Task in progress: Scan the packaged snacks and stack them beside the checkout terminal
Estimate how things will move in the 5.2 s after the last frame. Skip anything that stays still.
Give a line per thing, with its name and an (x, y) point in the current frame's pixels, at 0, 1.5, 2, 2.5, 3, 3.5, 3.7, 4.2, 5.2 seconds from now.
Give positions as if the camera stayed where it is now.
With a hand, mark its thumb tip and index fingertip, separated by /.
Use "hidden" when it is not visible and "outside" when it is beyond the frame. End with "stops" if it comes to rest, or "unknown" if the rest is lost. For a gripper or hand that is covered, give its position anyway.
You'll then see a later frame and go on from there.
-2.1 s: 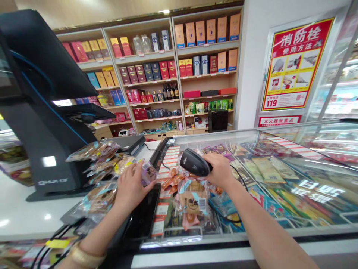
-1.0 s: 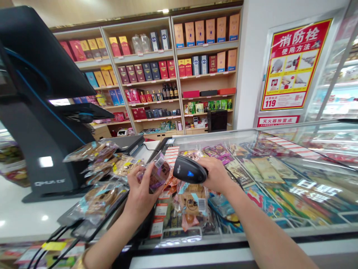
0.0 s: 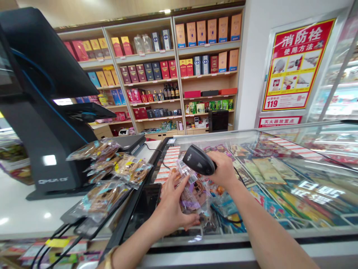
black handheld barcode scanner: (199, 161) (191, 172) (188, 177) (202, 157) (201, 158) (198, 161) (195, 166) (187, 179) (208, 155)
purple-label snack packet: (192, 194) (203, 204) (203, 204) (203, 204) hidden hidden hidden hidden hidden
blue-label snack packet: (102, 198) (136, 184) (156, 181) (194, 186) (206, 194) stops
yellow-label snack packet: hidden (99, 200) (99, 200) (99, 200) (99, 200) (107, 195) (114, 186) (156, 173) (190, 172)
left hand: (191, 217)/(189, 176) (138, 191)/(133, 165) (152, 190)/(156, 164) (190, 198)/(197, 170) (150, 188)/(145, 170) (114, 196)/(105, 183) (119, 193)/(113, 171) (155, 182)/(155, 158) (191, 182)/(187, 159)
right hand: (200, 168)/(202, 161) (197, 177)/(192, 170) (197, 181)/(192, 176) (204, 163)/(205, 158) (204, 164)/(204, 159) (203, 167)/(201, 161) (200, 172)/(197, 165) (196, 181)/(189, 176) (208, 162)/(210, 157)

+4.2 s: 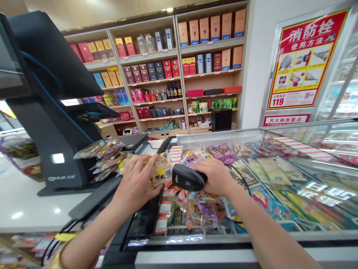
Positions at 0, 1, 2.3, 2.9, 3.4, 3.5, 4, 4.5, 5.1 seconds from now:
black handheld barcode scanner: (189, 178) (210, 154) (203, 161) (194, 170) (214, 150) (214, 150) (212, 150) (209, 152) (198, 163)
yellow-label snack packet: (158, 172) (192, 171) (194, 175) hidden hidden hidden hidden hidden hidden
yellow-label snack packet: (129, 164) (129, 164) (140, 165) (159, 160) (190, 165) (194, 164) (197, 165) (197, 165) hidden
blue-label snack packet: (141, 172) (141, 172) (141, 172) (141, 172) (141, 172) (141, 172) (143, 169) (144, 168) (159, 154)
left hand: (158, 181)/(158, 157) (194, 181)/(190, 159) (143, 172)/(136, 154) (157, 171)/(159, 147) (188, 175)/(187, 152) (195, 174)/(194, 152) (159, 167)/(150, 153) (148, 174)/(136, 161) (154, 164)/(160, 143)
right hand: (199, 180)/(192, 175) (211, 161)/(212, 156) (207, 166)/(205, 161) (200, 174)/(198, 168) (215, 158)/(217, 155) (216, 158)/(217, 156) (215, 158)/(216, 155) (210, 160)/(212, 155) (205, 169)/(203, 163)

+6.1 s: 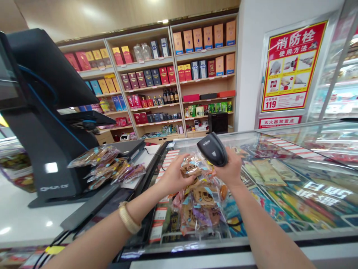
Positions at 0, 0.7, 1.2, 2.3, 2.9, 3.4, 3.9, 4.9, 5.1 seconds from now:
black handheld barcode scanner: (213, 149) (205, 157) (207, 157) (195, 169) (194, 171) stops
blue-label snack packet: (191, 166) (197, 177) hidden hidden hidden hidden hidden hidden hidden
blue-label snack packet: (87, 158) (87, 158) (89, 158) (158, 158) (152, 165) hidden hidden hidden hidden
purple-label snack packet: (133, 173) (133, 173) (133, 173) (133, 173) (133, 173) (133, 173) (135, 171) (142, 162) (149, 164)
left hand: (191, 176)/(192, 155) (188, 181)/(187, 161) (90, 165)/(88, 159) (162, 163)/(156, 157) (163, 171)/(162, 166) (152, 167)/(152, 164) unknown
right hand: (213, 157)/(215, 154) (209, 164)/(206, 158) (211, 165)/(209, 159) (199, 172)/(197, 167) (195, 174)/(196, 169) (196, 175)/(197, 169) stops

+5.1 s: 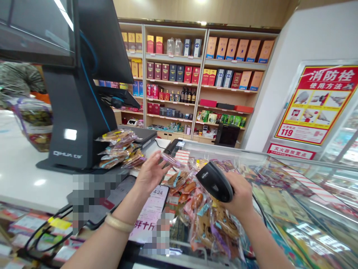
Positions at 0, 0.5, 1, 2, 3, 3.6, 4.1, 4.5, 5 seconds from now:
black handheld barcode scanner: (215, 182) (214, 184) (214, 184) (214, 182) (214, 182) (208, 190) (213, 182) (218, 178) (217, 179)
purple-label snack packet: (171, 160) (171, 171) (170, 176) (184, 181) (183, 196) (183, 196) (183, 196) (183, 196) hidden
yellow-label snack packet: (113, 136) (113, 136) (113, 136) (113, 136) (118, 139) (161, 160) (177, 167) (187, 178) (184, 184)
left hand: (161, 155)/(160, 154) (165, 155)/(168, 157) (165, 158)/(163, 160) (176, 170)/(174, 163) (108, 139)/(114, 135) (145, 164)/(159, 161) (159, 166)/(172, 162) (174, 179)/(187, 174) (135, 150)/(137, 137)
right hand: (215, 187)/(216, 178) (215, 187)/(216, 181) (214, 188)/(215, 182) (217, 186)/(216, 181) (216, 186)/(216, 180) (213, 193)/(210, 186) (215, 188)/(215, 181) (222, 183)/(221, 178) (221, 184)/(220, 179)

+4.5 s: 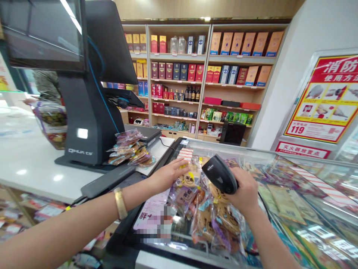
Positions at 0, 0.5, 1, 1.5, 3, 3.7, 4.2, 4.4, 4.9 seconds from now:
black handheld barcode scanner: (220, 175) (219, 176) (219, 177) (218, 176) (217, 176) (216, 177) (215, 178) stops
yellow-label snack packet: (189, 174) (185, 181) stops
purple-label snack packet: (129, 137) (130, 138) (131, 138) (128, 136) (180, 201) stops
purple-label snack packet: hidden hidden hidden hidden (130, 141) (133, 138) (146, 130) (170, 135) (190, 144)
left hand: (177, 175)/(190, 171) (140, 147)/(142, 135) (133, 141)/(132, 134) (120, 134)/(123, 132) (172, 170)/(183, 153) (133, 141)/(130, 139) (138, 137)/(146, 131) (158, 146)/(168, 140) (175, 156)/(188, 152)
right hand: (224, 180)/(223, 175) (223, 181)/(222, 176) (221, 182)/(220, 175) (222, 181)/(220, 176) (223, 181)/(219, 174) (221, 182)/(218, 175) (217, 183)/(218, 177) (215, 186)/(216, 179) (215, 185)/(216, 179)

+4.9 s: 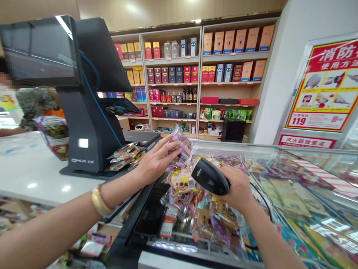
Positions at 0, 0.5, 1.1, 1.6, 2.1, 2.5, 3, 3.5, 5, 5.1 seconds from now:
black handheld barcode scanner: (210, 177) (217, 172) (216, 175) (215, 176) (215, 175) (212, 177) (216, 172) (221, 171) (214, 175) (212, 176)
purple-label snack packet: (182, 145) (191, 175) (185, 171) (185, 171) (185, 171) hidden hidden hidden hidden hidden
blue-label snack packet: (124, 152) (124, 152) (128, 150) (114, 146) (136, 151) (161, 157) (180, 165) (188, 164) (188, 164) hidden
blue-label snack packet: hidden hidden hidden hidden hidden hidden (130, 154) (130, 154) (145, 144) (156, 152)
left hand: (171, 158)/(183, 153) (182, 181)/(196, 170) (129, 153)/(124, 147) (111, 144)/(109, 149) unknown
right hand: (212, 183)/(213, 177) (222, 176)/(220, 173) (218, 180)/(218, 174) (218, 180)/(217, 174) (216, 180)/(216, 173) (215, 181)/(215, 175) (220, 176)/(220, 172) (224, 175)/(224, 170) (217, 179)/(217, 173) (215, 181)/(215, 174)

